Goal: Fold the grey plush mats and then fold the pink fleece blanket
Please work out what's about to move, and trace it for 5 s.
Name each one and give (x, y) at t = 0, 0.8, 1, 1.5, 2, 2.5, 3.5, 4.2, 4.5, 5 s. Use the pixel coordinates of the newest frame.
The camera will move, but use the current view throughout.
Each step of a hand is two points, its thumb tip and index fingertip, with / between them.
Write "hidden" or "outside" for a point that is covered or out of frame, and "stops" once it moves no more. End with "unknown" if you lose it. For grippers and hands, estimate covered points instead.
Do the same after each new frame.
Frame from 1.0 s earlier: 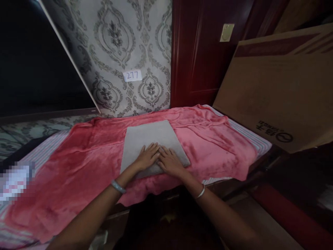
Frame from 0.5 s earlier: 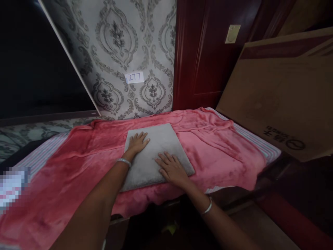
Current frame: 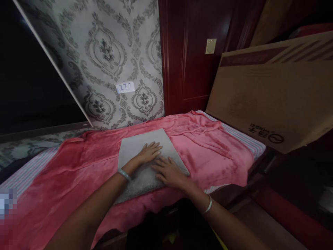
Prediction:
left hand: (159, 152)/(161, 146) (162, 137)/(160, 132) (162, 137)/(161, 133) (170, 143)/(167, 135) (167, 132)/(166, 127) (157, 150)/(159, 144) (136, 143)/(138, 140) (135, 146)/(135, 141) (128, 144)/(128, 140) (137, 185)/(139, 182)
right hand: (155, 176)/(150, 167) (155, 179)/(150, 167) (158, 175)/(153, 165) (164, 174)/(160, 161) (164, 172)/(160, 161) (155, 171)/(150, 163) (150, 177)/(146, 166) (130, 198)/(124, 182) (130, 198)/(124, 183) (177, 172)/(172, 167)

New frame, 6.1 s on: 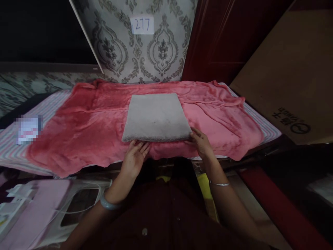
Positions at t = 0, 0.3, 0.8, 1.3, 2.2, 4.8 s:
grey plush mat: (156, 117) (156, 117) (155, 117) (155, 115) (158, 127) outside
left hand: (142, 145)/(138, 141) (142, 142)/(138, 141) (142, 140)/(141, 138) (141, 136)/(141, 134) (132, 144)/(130, 141) outside
right hand: (190, 132)/(189, 127) (185, 133)/(185, 133) (169, 134)/(172, 132) (165, 128)/(169, 123) (177, 140)/(178, 137) unknown

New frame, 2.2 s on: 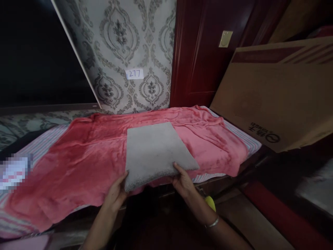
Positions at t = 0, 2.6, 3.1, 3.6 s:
grey plush mat: (155, 152) outside outside outside
left hand: (130, 173)/(129, 169) outside unknown

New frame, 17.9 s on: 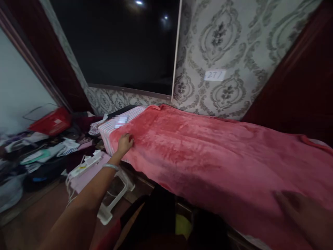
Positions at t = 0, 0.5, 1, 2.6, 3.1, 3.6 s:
pink fleece blanket: (208, 156) (206, 155) (201, 154) (198, 156) (201, 155) (203, 151)
left hand: (132, 139)/(133, 136) (118, 133)/(115, 132) (115, 130)/(113, 134) unknown

